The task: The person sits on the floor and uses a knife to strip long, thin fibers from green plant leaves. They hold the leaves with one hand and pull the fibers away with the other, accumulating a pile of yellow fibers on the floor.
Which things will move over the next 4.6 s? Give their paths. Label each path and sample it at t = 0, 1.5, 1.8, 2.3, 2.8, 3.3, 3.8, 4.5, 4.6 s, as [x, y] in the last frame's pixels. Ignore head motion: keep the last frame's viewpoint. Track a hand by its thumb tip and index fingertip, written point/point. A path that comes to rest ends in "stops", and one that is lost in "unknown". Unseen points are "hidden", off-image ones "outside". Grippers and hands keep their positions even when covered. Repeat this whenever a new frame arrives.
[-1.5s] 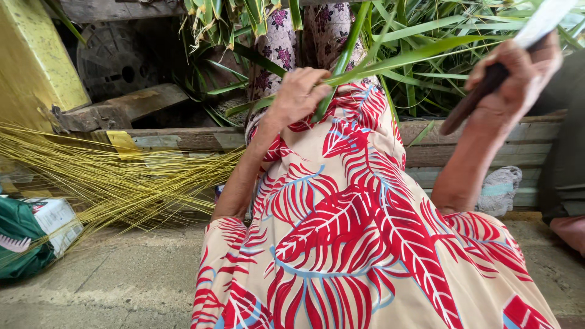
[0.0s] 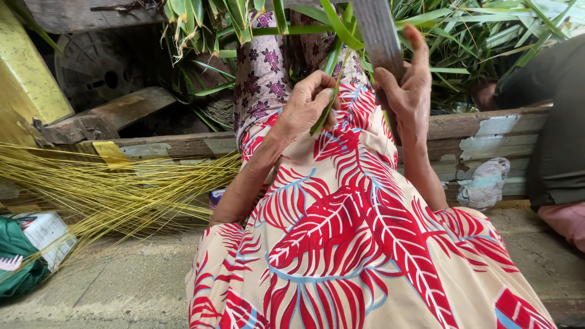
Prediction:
long knife with dark handle: [381, 46] [348, 56] [384, 47] [342, 54] [384, 41] [355, 51] [398, 39] [368, 49] [370, 50]
palm leaf with thin yellow midrib: [340, 69] [338, 85] [356, 64] [344, 53] [332, 63] [342, 67] [320, 81] [348, 67] [350, 68]
left hand: [334, 91]/[340, 89] [341, 88]/[343, 94] [311, 100]/[311, 106] [331, 57]/[328, 67] [295, 91]/[294, 95] [317, 88]/[316, 94] [274, 110]/[279, 110] [340, 77]/[342, 81] [340, 76]/[339, 80]
right hand: [376, 75]/[387, 45] [347, 81]/[347, 65] [377, 54]/[373, 33] [338, 73]/[334, 51] [377, 43]/[374, 21] [349, 70]/[345, 61] [391, 40]/[385, 33] [361, 72]/[361, 60] [365, 71]/[359, 61]

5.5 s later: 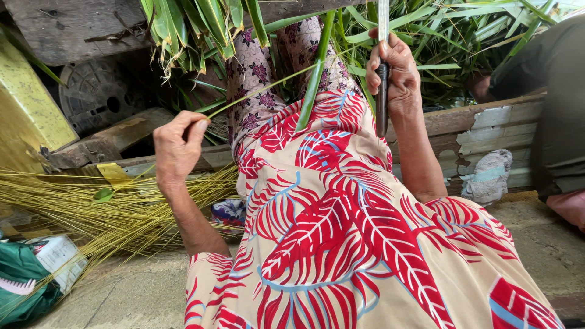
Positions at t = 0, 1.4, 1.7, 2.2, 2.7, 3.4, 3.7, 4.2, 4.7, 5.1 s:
long knife with dark handle: [383, 41] [411, 16] [387, 24] [358, 36] [336, 46] [324, 57] [289, 67] [296, 64] [350, 43] [327, 52]
palm leaf with thin yellow midrib: [292, 76] [330, 64] [309, 74] [326, 61] [321, 69] [336, 53] [331, 68] [328, 68] [320, 74] [320, 79]
left hand: [204, 120]/[208, 122] [273, 126]/[280, 115] [236, 126]/[247, 125] [281, 100]/[287, 93] [295, 98]/[299, 92] [294, 111]/[303, 118] [307, 104]/[310, 107] [291, 112]/[295, 112] [265, 135]/[266, 133] [297, 104]/[300, 98]
right hand: [379, 44]/[370, 34] [398, 24]/[402, 1] [375, 40]/[380, 33] [350, 77]/[355, 58] [334, 78]/[336, 60] [332, 95]/[328, 53] [316, 114]/[308, 80] [317, 105]/[308, 85] [346, 64]/[335, 45] [329, 82]/[324, 61]

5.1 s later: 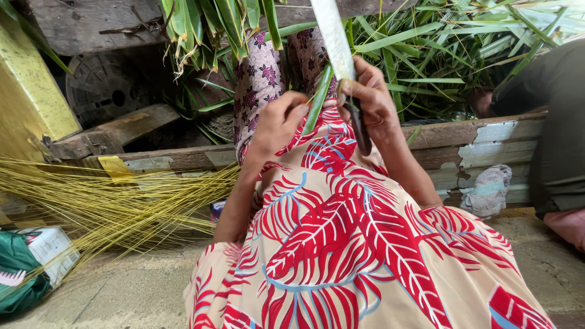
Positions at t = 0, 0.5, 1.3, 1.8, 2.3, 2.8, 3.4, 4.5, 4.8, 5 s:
long knife with dark handle: [340, 58] [350, 55] [367, 49] [366, 50] [382, 43] [331, 60] [377, 49] [432, 39] [443, 38] [451, 39]
palm leaf with thin yellow midrib: [331, 84] [330, 79] [316, 89] [326, 86] [319, 90] [327, 90] [322, 100] [307, 85] [300, 69] [296, 52]
left hand: [306, 107]/[309, 101] [307, 100]/[308, 105] [285, 113]/[291, 111] [299, 107]/[299, 111] [285, 115]/[287, 113] [312, 103]/[319, 109] [291, 123]/[295, 132] [213, 139]/[218, 147] [182, 142]/[190, 149] [190, 143]/[201, 147]
right hand: [341, 86]/[336, 66] [346, 79]/[338, 61] [360, 70]/[354, 50] [363, 75]/[351, 54] [373, 62]/[364, 35] [338, 99]/[327, 72] [372, 72]/[362, 54] [432, 35]/[424, 8] [451, 23]/[447, 1] [459, 23]/[459, 19]

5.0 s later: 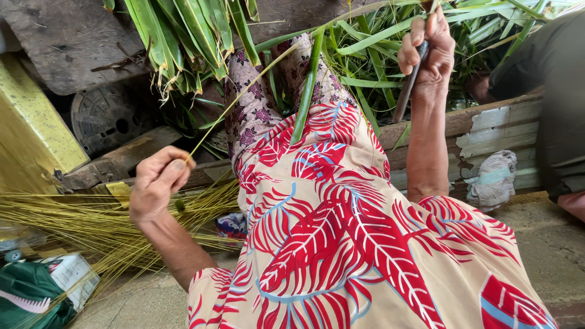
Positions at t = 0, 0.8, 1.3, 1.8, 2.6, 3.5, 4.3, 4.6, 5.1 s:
long knife with dark handle: [426, 32] [390, 38] [336, 63] [337, 67] [371, 57] [338, 65] [353, 64] [263, 111] [286, 83]
palm leaf with thin yellow midrib: [274, 64] [297, 90] [324, 82] [321, 91] [322, 88] [312, 87] [69, 212] [100, 197] [230, 131]
left hand: [183, 163]/[193, 165] [240, 126]/[245, 131] [316, 93]/[319, 86] [312, 98]/[314, 104] [296, 114]/[298, 123] [306, 106]/[306, 99] [103, 186]/[102, 182] [113, 184]/[113, 177] [213, 141]/[215, 137]
right hand: [432, 15]/[431, 11] [382, 45]/[384, 13] [336, 92]/[334, 63] [340, 95]/[335, 71] [367, 73]/[359, 47] [341, 97]/[336, 74] [352, 105]/[356, 90] [299, 142]/[288, 126] [295, 111]/[287, 78]

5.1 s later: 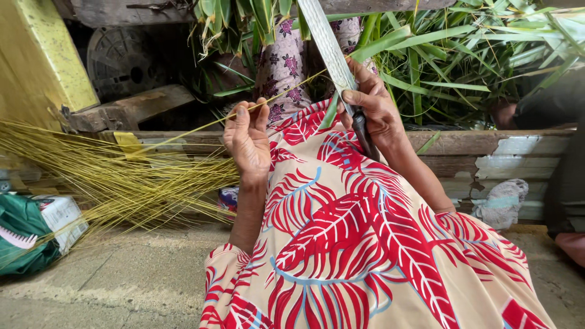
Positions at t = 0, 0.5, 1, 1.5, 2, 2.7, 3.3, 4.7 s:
long knife with dark handle: [336, 64] [349, 62] [357, 67] [420, 62] [364, 67] [409, 64] [409, 62] [389, 69]
palm leaf with thin yellow midrib: [265, 102] [262, 103] [279, 110] [319, 90] [334, 99] [247, 101] [185, 175] hidden
left hand: [244, 110]/[246, 105] [326, 78]/[314, 62] [334, 81]/[336, 82] [333, 82]/[335, 87] [345, 90]/[348, 96] [250, 105]/[251, 99] [208, 178]/[209, 176] [252, 104]/[250, 94]
right hand: [341, 96]/[336, 60] [352, 95]/[351, 63] [362, 97]/[356, 70] [402, 91]/[414, 56] [373, 103]/[371, 72] [404, 71]/[409, 45] [406, 73]/[412, 53] [386, 83]/[388, 68]

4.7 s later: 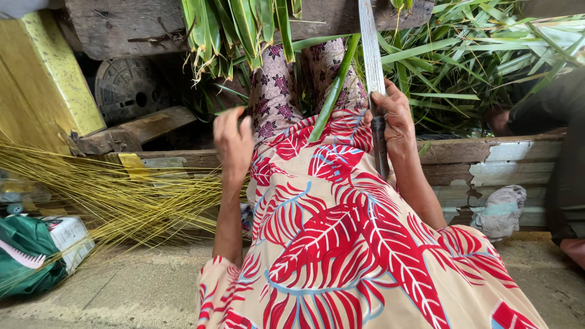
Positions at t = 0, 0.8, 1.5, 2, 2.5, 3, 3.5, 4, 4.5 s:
long knife with dark handle: [375, 80] [375, 76] [361, 63] [297, 77] [293, 88] [279, 80] [268, 80] [284, 32] [283, 48]
long green palm leaf: hidden hidden [308, 17] [332, 26] [330, 34] [318, 36] [315, 33] [317, 32] [315, 19]
left hand: [246, 119]/[243, 110] outside [290, 43]/[311, 55] [308, 87]/[312, 95] [309, 95]/[309, 101] [307, 99]/[308, 105] [299, 99]/[304, 103] [294, 110]/[303, 113] [301, 84]/[300, 85]
right hand: [373, 94]/[374, 79] [370, 118]/[377, 100] [368, 121]/[362, 107] [337, 125]/[337, 114] [337, 125]/[330, 120] [324, 114]/[321, 110] [310, 109]/[315, 97] [328, 73]/[333, 68] [320, 82]/[332, 66]

